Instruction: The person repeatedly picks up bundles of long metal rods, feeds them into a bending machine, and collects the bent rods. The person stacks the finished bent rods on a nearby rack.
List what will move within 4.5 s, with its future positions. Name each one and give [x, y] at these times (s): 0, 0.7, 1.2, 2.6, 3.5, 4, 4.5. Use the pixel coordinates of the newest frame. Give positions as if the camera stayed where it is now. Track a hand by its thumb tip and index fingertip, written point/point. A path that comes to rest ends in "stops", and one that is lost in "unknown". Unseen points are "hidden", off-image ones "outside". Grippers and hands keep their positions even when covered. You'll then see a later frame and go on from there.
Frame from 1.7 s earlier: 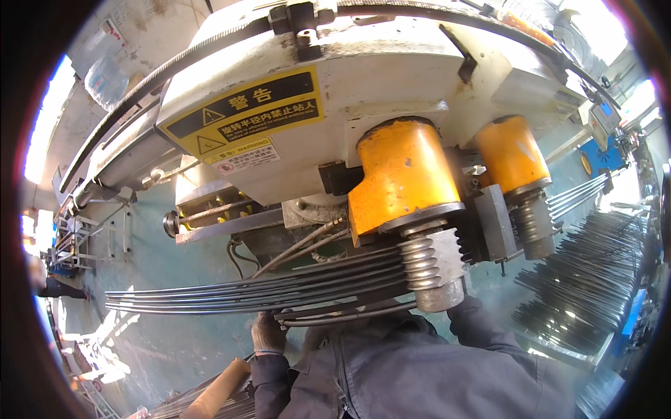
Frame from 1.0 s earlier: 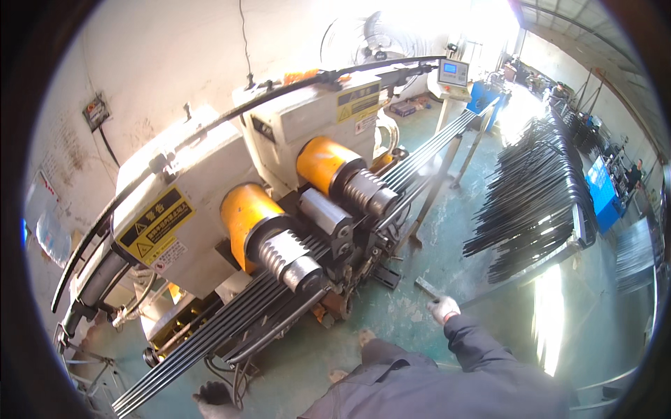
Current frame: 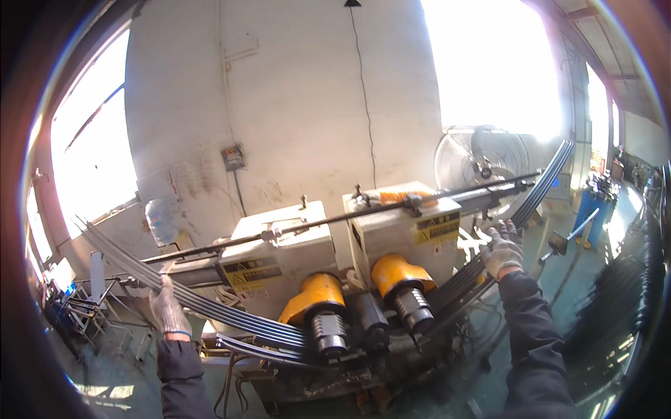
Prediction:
bundle of long dark metal rods: [362, 337] [366, 334] [366, 334] [367, 334] [363, 339] [353, 344] [458, 386]
left hand: [162, 276]/[166, 276] [278, 204]/[276, 190] [285, 211]/[282, 201] [282, 238]/[278, 235] [271, 248]/[269, 239] [244, 254]/[251, 245] [256, 348]/[261, 338]
right hand: [483, 246]/[494, 226] [441, 140]/[439, 146] [402, 143]/[407, 152] [414, 160]/[418, 167] [408, 344]/[407, 342] [382, 334]/[381, 328] [459, 391]/[454, 393]

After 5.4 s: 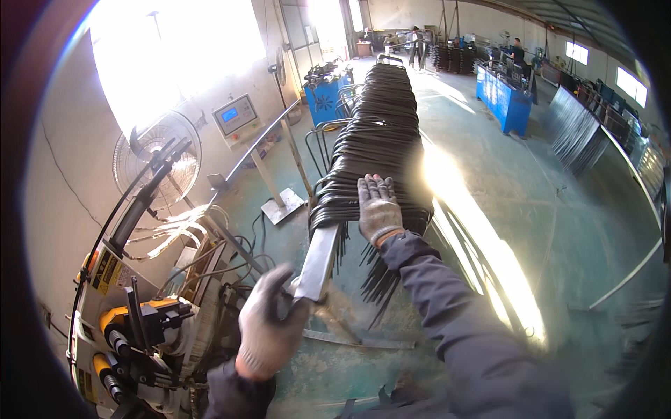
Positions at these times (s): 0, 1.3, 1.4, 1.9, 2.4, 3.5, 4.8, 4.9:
bundle of long dark metal rods: [369, 209] [371, 133] [372, 129] [376, 112] [379, 108] hidden hidden hidden
left hand: [297, 305]/[288, 273] [366, 143]/[364, 131] [367, 138]/[365, 127] [374, 117]/[371, 111] [374, 115]/[374, 109] [415, 87]/[414, 85] [448, 116]/[448, 119] [445, 111]/[444, 114]
right hand: [365, 201]/[361, 177] [374, 140]/[373, 125] [374, 135]/[374, 121] [378, 117]/[378, 105] [378, 113]/[379, 101] [468, 134]/[470, 133] [495, 138]/[498, 143] [495, 137]/[498, 143]

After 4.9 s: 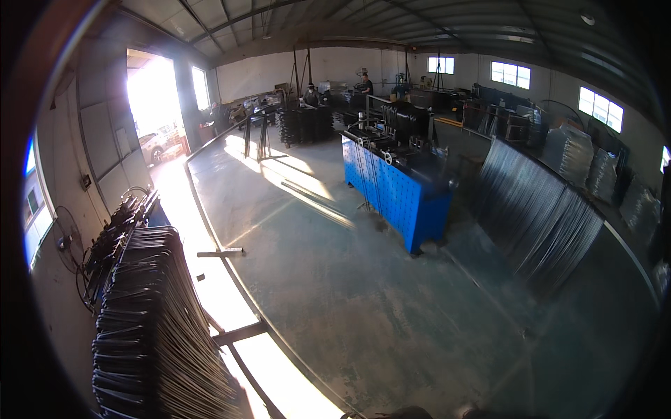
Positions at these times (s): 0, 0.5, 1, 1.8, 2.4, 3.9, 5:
left hand: [305, 408]/[305, 407] [299, 328]/[300, 331] [289, 283]/[290, 287] [298, 211]/[297, 215] [297, 187]/[296, 192] [281, 153]/[282, 156] [244, 119]/[243, 118]
right hand: [441, 402]/[447, 403] [390, 338]/[396, 342] [355, 251]/[359, 253] [352, 214]/[354, 216] [341, 180]/[343, 182] [315, 147]/[318, 149] [291, 112]/[292, 109]

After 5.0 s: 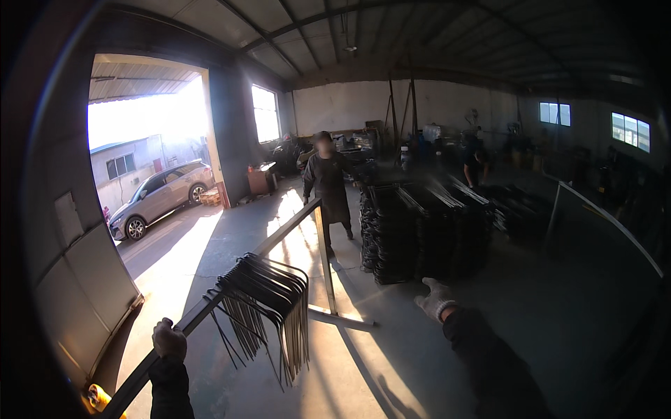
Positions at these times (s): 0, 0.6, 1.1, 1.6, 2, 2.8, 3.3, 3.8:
left hand: [174, 330]/[171, 328] [184, 332]/[173, 328] [191, 337]/[178, 330] stops
right hand: [421, 300]/[427, 280] outside outside outside outside outside outside outside

